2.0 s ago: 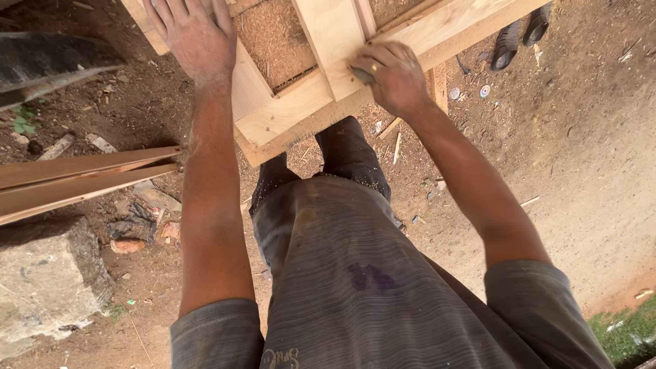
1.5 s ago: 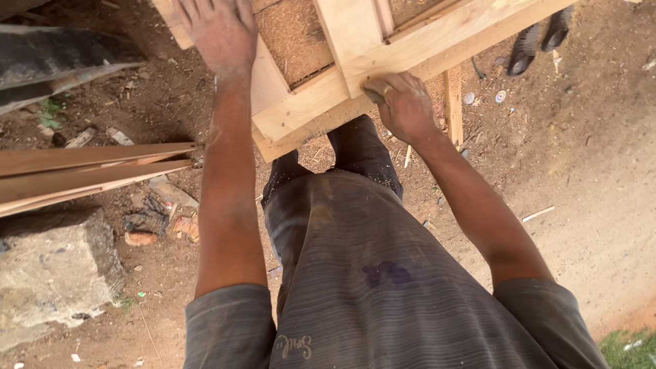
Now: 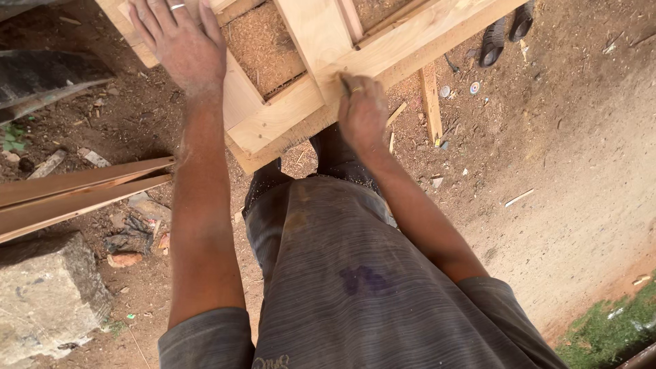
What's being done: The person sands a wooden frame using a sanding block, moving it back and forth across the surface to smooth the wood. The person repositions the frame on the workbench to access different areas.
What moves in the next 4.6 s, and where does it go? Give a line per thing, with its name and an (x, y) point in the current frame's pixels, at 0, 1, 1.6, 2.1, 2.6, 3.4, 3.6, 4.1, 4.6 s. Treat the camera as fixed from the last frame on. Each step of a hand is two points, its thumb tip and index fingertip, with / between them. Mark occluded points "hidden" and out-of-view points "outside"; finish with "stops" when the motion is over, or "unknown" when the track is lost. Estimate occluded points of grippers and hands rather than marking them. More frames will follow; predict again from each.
small dark sanding block: (344, 84) outside outside outside (336, 13) outside (257, 44) (287, 36) (293, 52)
wooden frame with crossbars and a pinkish rail: (395, 29) outside outside outside outside outside outside outside outside
left hand: outside (172, 10)/(132, 3) (175, 17)/(139, 13) (172, 21)/(137, 17) (156, 20)/(120, 16) (156, 24)/(122, 21) (160, 25)/(123, 20) (159, 27)/(122, 22) (155, 19)/(119, 14)
right hand: (347, 86)/(348, 74) outside outside (317, 2)/outside (342, 12)/outside (291, 17)/outside (269, 38)/(252, 19) (297, 37)/(282, 24) (304, 37)/(280, 28)

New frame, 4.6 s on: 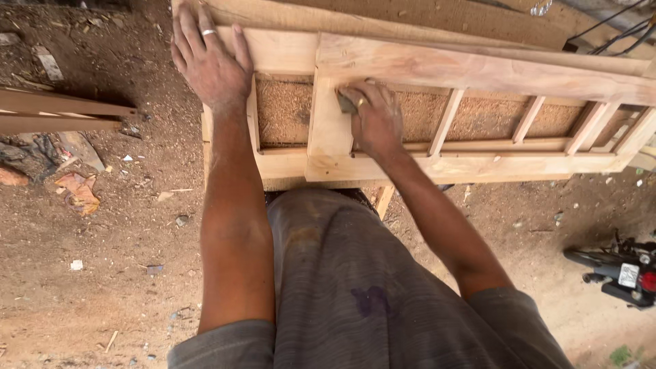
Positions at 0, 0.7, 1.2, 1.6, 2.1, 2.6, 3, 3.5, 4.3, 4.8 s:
small dark sanding block: (346, 103) (345, 102) (333, 124) (503, 94) (482, 67) (483, 57) (436, 72) (450, 76) (433, 62) (458, 37)
wooden frame with crossbars and a pinkish rail: (488, 118) (484, 117) (488, 118) (488, 113) (492, 97) (491, 104) (491, 106) (491, 106) (489, 104) (487, 122)
left hand: (233, 22)/outside (229, 20)/outside (231, 23)/outside (236, 34)/(194, 14) (229, 30)/(190, 16) (231, 36)/(196, 21) (232, 36)/(196, 21) (229, 29)/(191, 12) (229, 26)/(186, 10) (237, 31)/(193, 13)
right hand: (361, 95)/(344, 79) (356, 98)/(343, 83) (343, 130)/(328, 124) (496, 101)/(496, 91) (481, 76)/(479, 68) (491, 56)/(491, 50) (440, 75)/(443, 65) (454, 81)/(457, 68) (433, 66)/(428, 56) (469, 42)/(476, 40)

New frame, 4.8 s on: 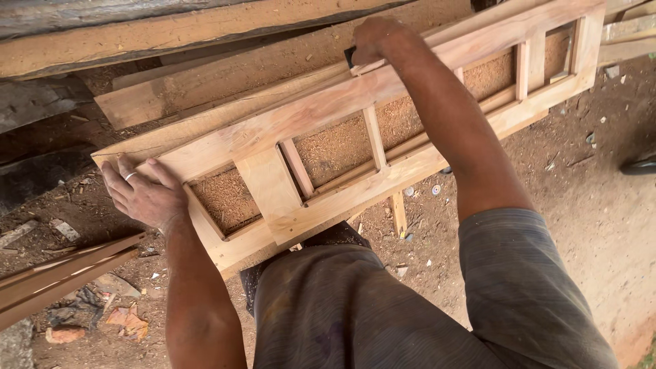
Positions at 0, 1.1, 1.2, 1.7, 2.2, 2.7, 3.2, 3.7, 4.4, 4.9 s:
small dark sanding block: (352, 57) (383, 103) (385, 104) (425, 100) (442, 161) (392, 204) (406, 237) (418, 208) (441, 171) (441, 171)
wooden frame with crossbars and a pinkish rail: (420, 115) (415, 98) (413, 104) (415, 91) (397, 80) (381, 63) (412, 50) (490, 82) (476, 35) (426, 36)
left hand: (148, 159)/(118, 158) (138, 158)/(107, 159) (139, 158)/(108, 159) (136, 159)/(106, 157) (111, 165)/(78, 167) (263, 195)/(243, 161) (331, 178)/(343, 133) (437, 210)/(413, 143) (374, 182)/(360, 93) (457, 62)/outside
right hand: (361, 58)/(371, 51) (386, 103)/(378, 101) (389, 107)/(380, 103) (421, 108)/(421, 100) (440, 165)/(439, 157) (394, 205)/(390, 203) (408, 233)/(404, 232) (419, 204)/(414, 203) (440, 169)/(438, 168) (443, 167)/(442, 167)

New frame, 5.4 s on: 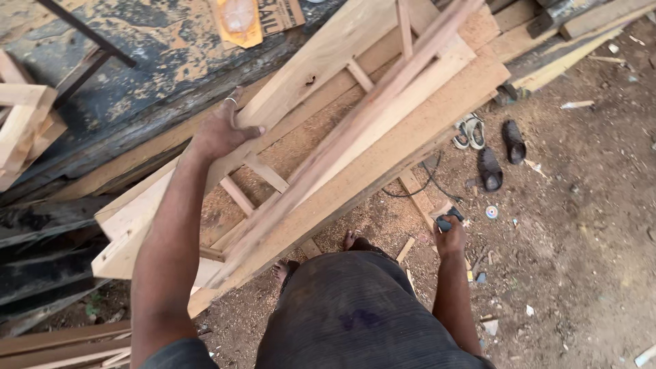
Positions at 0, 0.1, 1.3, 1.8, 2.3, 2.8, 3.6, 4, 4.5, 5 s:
small dark sanding block: (449, 217) (451, 218) (347, 117) (289, 97) (302, 76) (291, 95) (293, 99) (287, 116) (301, 102) (345, 55)
wooden frame with crossbars and a pinkish rail: (323, 118) (325, 119) (320, 110) (321, 123) (319, 125) (322, 125) (328, 121) (331, 117) (337, 123) (340, 116)
left hand: (267, 132)/(236, 86) (262, 130)/(234, 87) (223, 146)/(196, 134) (189, 147)/(182, 153) (191, 146)/(188, 155) (194, 143)/(194, 154) (197, 145)/(195, 155) (199, 143)/(199, 154) stops
right hand: (450, 212)/(448, 212) (450, 212)/(449, 211) (346, 124)/(343, 109) (298, 107)/(283, 92) (303, 85)/(308, 79) (291, 96)/(296, 92) (299, 110)/(291, 89) (293, 119)/(283, 111) (305, 103)/(296, 110) (350, 60)/(348, 64)

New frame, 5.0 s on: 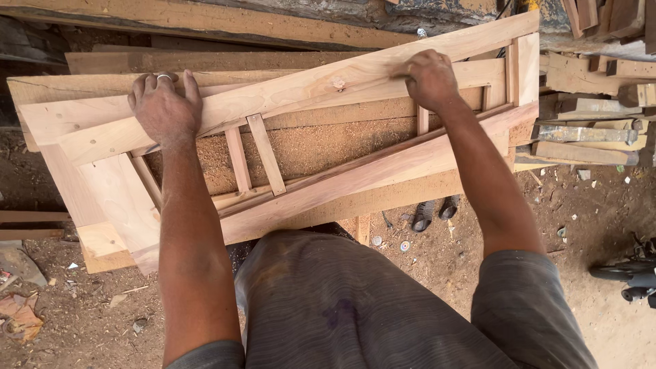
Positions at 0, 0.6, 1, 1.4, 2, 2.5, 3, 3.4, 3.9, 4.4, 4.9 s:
small dark sanding block: (402, 73) (291, 101) (337, 69) (307, 94) (335, 69) (323, 91) (342, 85) (336, 89) (329, 72) (386, 64) (373, 68)
wooden frame with crossbars and a pinkish rail: (359, 125) (350, 117) (348, 119) (348, 119) (346, 123) (354, 113) (357, 111) (358, 109) (360, 105) stops
left hand: (188, 72)/(173, 83) (173, 67)/(161, 79) (169, 72)/(158, 86) (169, 71)/(159, 83) (172, 73)/(162, 86) (171, 68)/(157, 79) (172, 68)/(160, 82) (173, 68)/(161, 81) (181, 70)/(168, 82) stops
right hand: (405, 81)/(398, 83) (298, 103)/(295, 101) (338, 85)/(339, 65) (311, 103)/(310, 88) (338, 76)/(341, 70) (322, 97)/(320, 86) (345, 98)/(349, 82) (344, 89)/(336, 89) (339, 61)/(333, 63) (385, 68)/(382, 66) (366, 73)/(374, 66)

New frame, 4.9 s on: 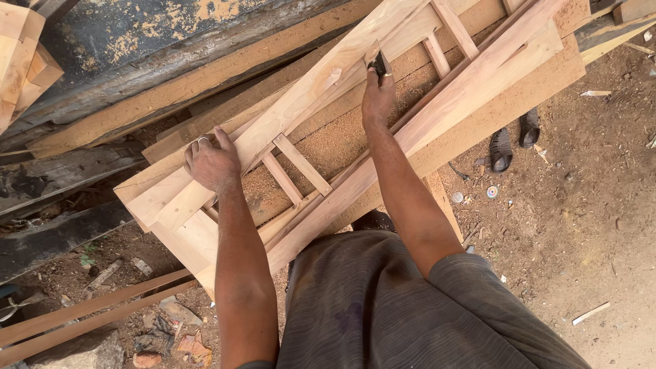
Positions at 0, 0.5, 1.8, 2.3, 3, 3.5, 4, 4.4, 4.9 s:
small dark sanding block: (378, 65) (368, 78) (367, 89) (342, 98) (337, 106) (365, 77) (343, 92) (324, 107) (353, 100)
wooden frame with crossbars and a pinkish rail: (378, 100) (379, 104) (375, 107) (374, 108) (372, 111) (373, 113) (371, 111) (373, 109) (378, 107)
right hand: (373, 72)/(378, 62) (362, 85)/(370, 70) (367, 95)/(369, 78) (347, 112)/(342, 91) (345, 122)/(332, 105) (363, 82)/(368, 79) (344, 102)/(348, 94) (329, 119)/(329, 107) (352, 100)/(351, 100)

